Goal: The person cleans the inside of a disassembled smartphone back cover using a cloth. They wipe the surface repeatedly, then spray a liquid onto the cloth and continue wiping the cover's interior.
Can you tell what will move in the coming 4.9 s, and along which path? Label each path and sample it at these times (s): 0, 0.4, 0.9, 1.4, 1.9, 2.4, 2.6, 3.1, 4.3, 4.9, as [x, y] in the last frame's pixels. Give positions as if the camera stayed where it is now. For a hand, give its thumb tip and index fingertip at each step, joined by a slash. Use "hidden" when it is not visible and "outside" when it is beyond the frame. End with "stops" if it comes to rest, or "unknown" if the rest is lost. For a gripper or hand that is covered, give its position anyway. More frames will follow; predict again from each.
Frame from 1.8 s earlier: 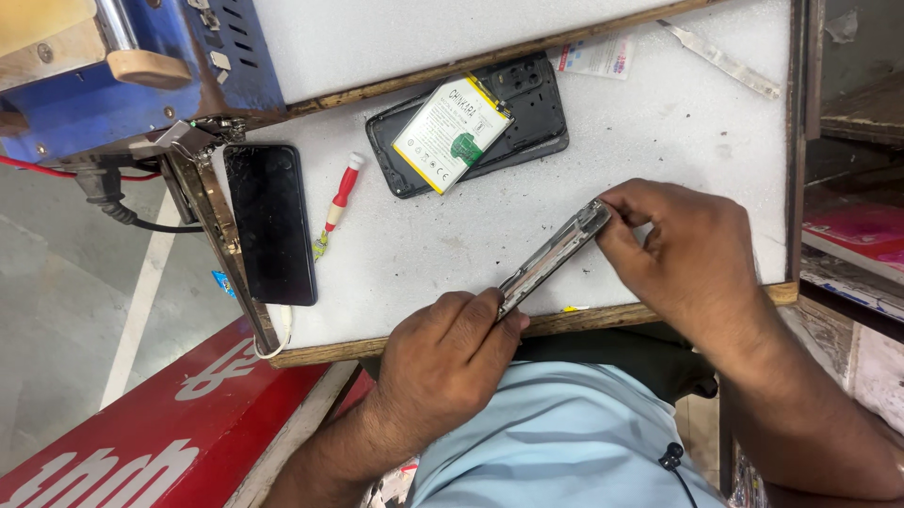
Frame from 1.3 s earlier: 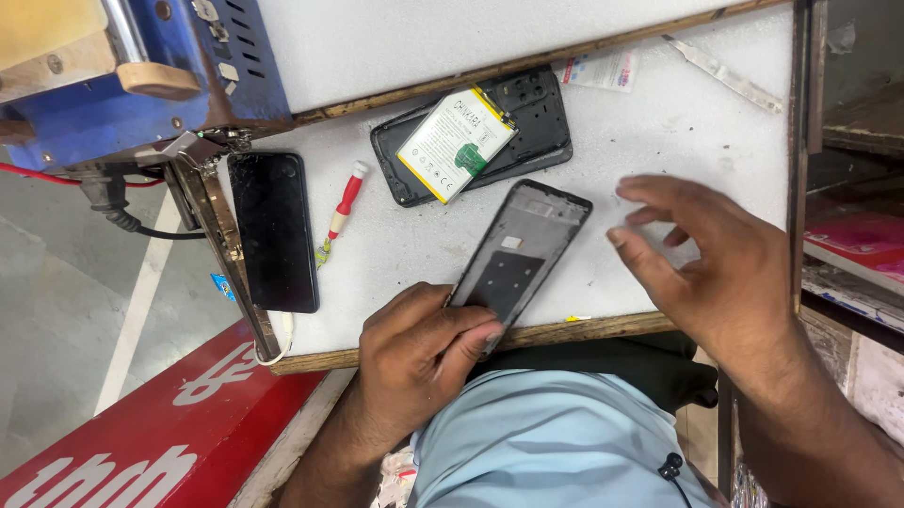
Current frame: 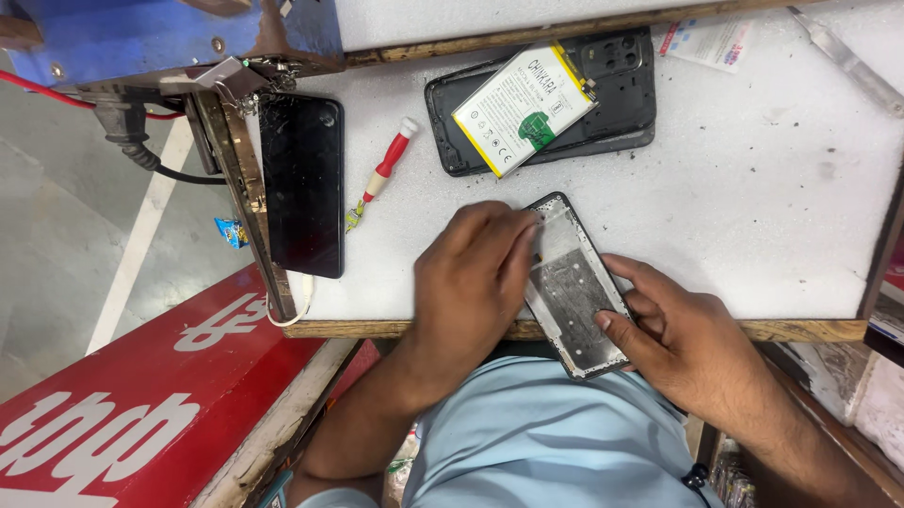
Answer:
gray phone midframe with black rim: [569, 286] [570, 286] [572, 285] [571, 286] [571, 287] [569, 285] [573, 285] [570, 283] [585, 325] [551, 300]
left hand: [532, 236]/[528, 217] [558, 223]/[561, 202] [556, 212]/[548, 194] [562, 219]/[559, 205] [574, 224]/[566, 208] [559, 209]/[548, 204] [574, 220]/[563, 209] [565, 209]/[557, 200] [439, 282]/[431, 278] [468, 322]/[469, 297]
right hand: [601, 321]/[614, 270] [598, 323]/[613, 262] [598, 320]/[612, 264] [596, 320]/[609, 263] [594, 319]/[605, 258] [594, 321]/[609, 264] [594, 319]/[607, 260] [596, 320]/[609, 262] [617, 365]/[617, 319] [599, 356]/[584, 331]

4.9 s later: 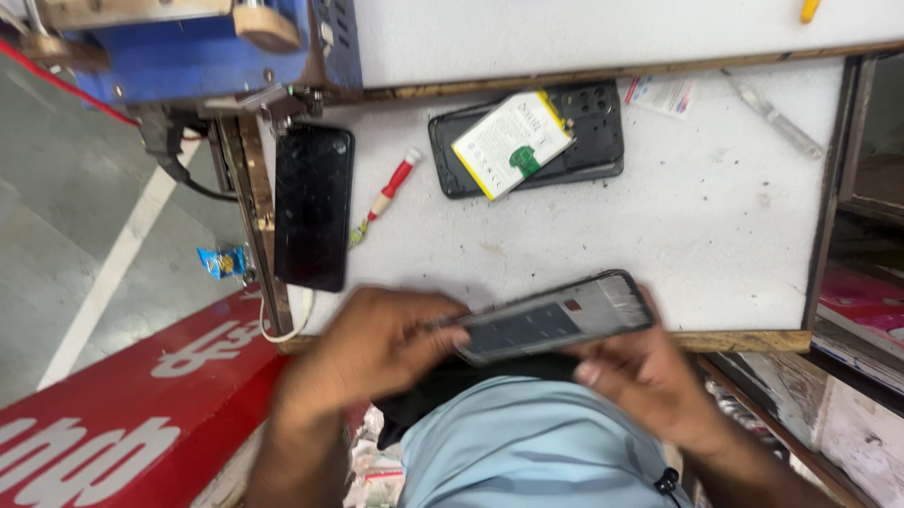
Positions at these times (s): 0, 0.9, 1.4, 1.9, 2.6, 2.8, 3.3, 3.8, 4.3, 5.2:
gray phone midframe with black rim: [544, 320] [522, 308] [521, 312] [521, 310] [521, 310] [517, 312] [512, 310] stops
left hand: [470, 337]/[471, 314] [447, 285]/[439, 253] [468, 263]/[463, 249] [482, 268]/[475, 253] [483, 268]/[480, 255] [529, 307]/[525, 293] [556, 333]/[552, 319] [573, 337]/[562, 327] [522, 291]/[516, 287] [572, 357]/[575, 340]
right hand: [586, 377]/[573, 352] [598, 391]/[613, 322] [582, 379]/[583, 341] [557, 381]/[563, 342] [560, 378]/[564, 346] [558, 377]/[562, 348] [552, 381]/[564, 328] [553, 384]/[563, 344] [555, 378]/[559, 341] [560, 381]/[557, 351]

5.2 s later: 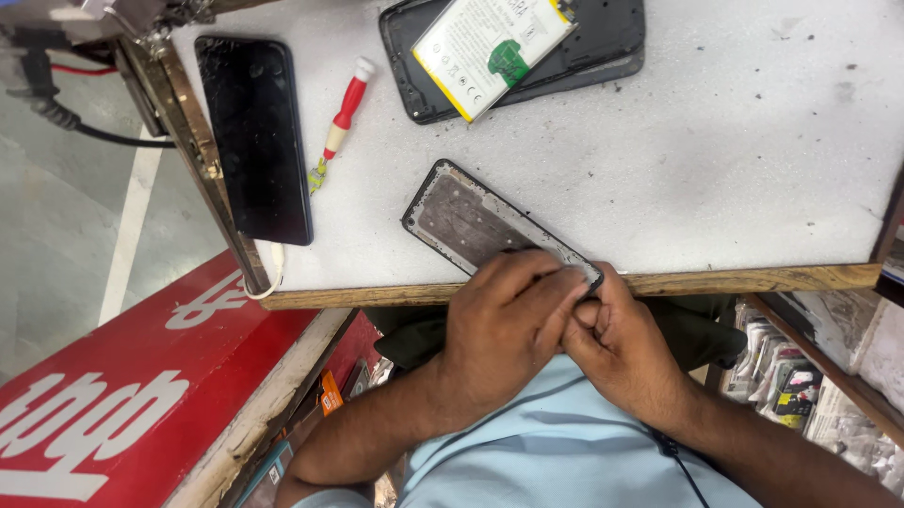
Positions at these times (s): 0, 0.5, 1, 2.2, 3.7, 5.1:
gray phone midframe with black rim: [501, 244] [507, 244] [504, 246] [504, 246] [489, 263] [460, 269]
left hand: [577, 297]/[579, 276] [559, 257]/[551, 247] [578, 280]/[576, 272] [587, 281]/[581, 272] [424, 242]/[411, 203] [414, 207]/[399, 170]
right hand: [567, 321]/[565, 287] [559, 318]/[566, 275] [565, 324]/[563, 298] [568, 319]/[566, 290] [589, 312]/[588, 261] [550, 327]/[541, 291]

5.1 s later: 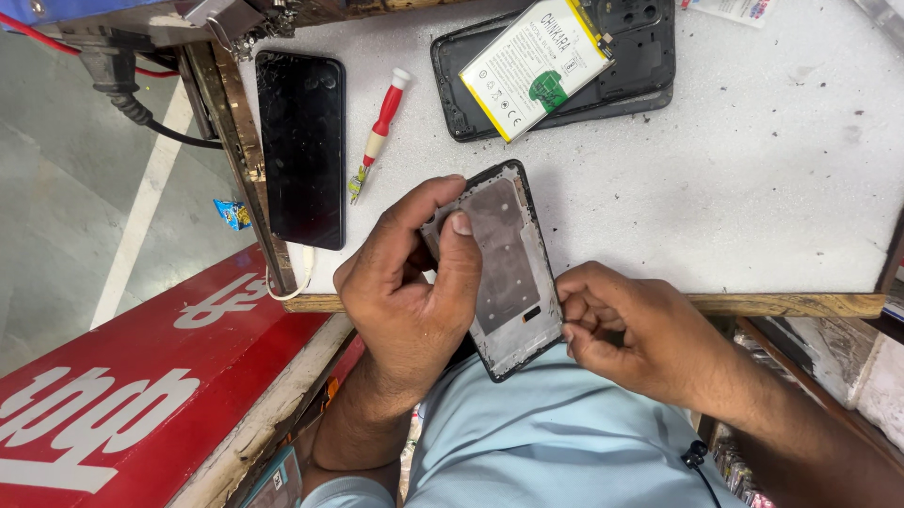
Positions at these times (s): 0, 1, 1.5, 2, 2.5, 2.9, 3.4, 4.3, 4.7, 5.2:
gray phone midframe with black rim: [497, 274] [502, 289] [499, 279] [546, 345] [485, 245] [541, 277] [558, 313] [577, 317] [575, 323] [563, 331]
left hand: [459, 216]/[449, 182] [475, 271]/[466, 236] [460, 286]/[445, 255] [526, 392]/[520, 378] [414, 209]/[392, 180] [498, 238]/[492, 196] [531, 268]/[533, 232] [556, 269]/[559, 234] [553, 273]/[560, 241] [549, 274]/[558, 239]
right hand: [568, 336]/[560, 302] [558, 309]/[569, 288] [580, 285]/[567, 254] [566, 293]/[565, 272] [601, 260]/[604, 239] [590, 258]/[592, 259] [617, 230]/[596, 226] [618, 227]/[608, 243] [618, 251]/[608, 223] [617, 265]/[610, 231]

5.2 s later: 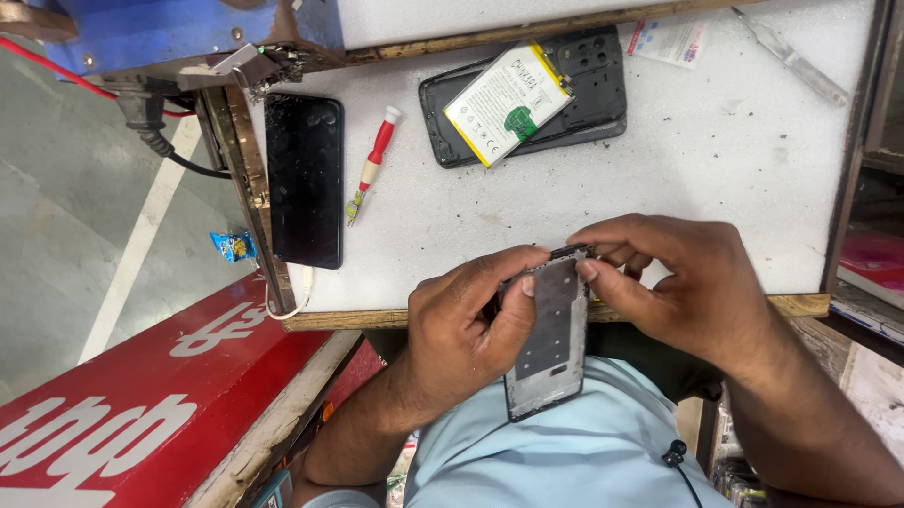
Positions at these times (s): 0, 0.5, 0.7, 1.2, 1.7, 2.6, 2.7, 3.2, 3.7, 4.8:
gray phone midframe with black rim: [545, 334] [535, 348] [529, 351] [531, 361] [532, 360] [543, 311] [552, 300] [553, 284] [550, 281] [540, 338]
left hand: [530, 282]/[536, 251] [523, 276]/[537, 250] [523, 280]/[538, 256] [535, 287]/[551, 266] [536, 288]/[553, 264] [533, 303]/[541, 267] [539, 305]/[549, 266] [544, 294]/[549, 257] [540, 293]/[544, 254] [511, 283]/[519, 256]
right hand: [591, 274]/[584, 244] [593, 251]/[580, 254] [594, 279]/[577, 257] [572, 284]/[583, 268] [578, 293]/[577, 275] [586, 272]/[569, 243] [580, 266]/[567, 248] [592, 259]/[597, 219] [572, 253]/[596, 244] [607, 260]/[597, 229]

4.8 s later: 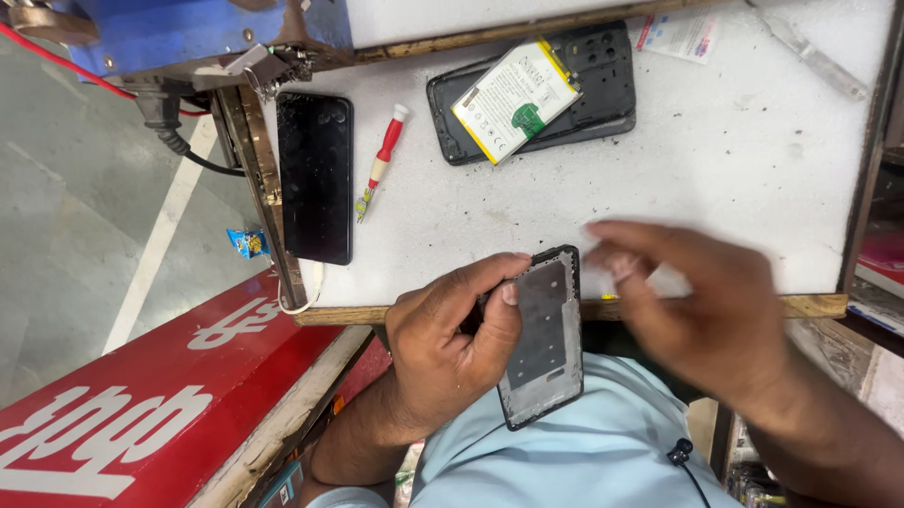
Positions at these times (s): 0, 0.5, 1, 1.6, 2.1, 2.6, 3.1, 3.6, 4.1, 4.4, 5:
gray phone midframe with black rim: [538, 337] [548, 325] [547, 314] [542, 306] [537, 299] [519, 293] [488, 284] [536, 339] [547, 298] [541, 274] [550, 274]
left hand: [509, 282]/[516, 256] [532, 307]/[534, 276] [530, 299]/[532, 268] [526, 284]/[524, 255] [516, 277]/[514, 252] [479, 256]/[476, 231] [434, 242]/[428, 217] [510, 285]/[521, 260] [544, 326]/[555, 280] [529, 312]/[542, 257] [555, 298]/[556, 260]
right hand: [605, 259]/[595, 227] [570, 287]/[580, 258] [567, 287]/[573, 250] [565, 295]/[567, 232] [565, 280]/[560, 244] [559, 282]/[556, 263] [615, 271]/[602, 284] [569, 272]/[566, 242] [559, 285]/[565, 257] [573, 273]/[557, 251] [559, 258]/[576, 241]

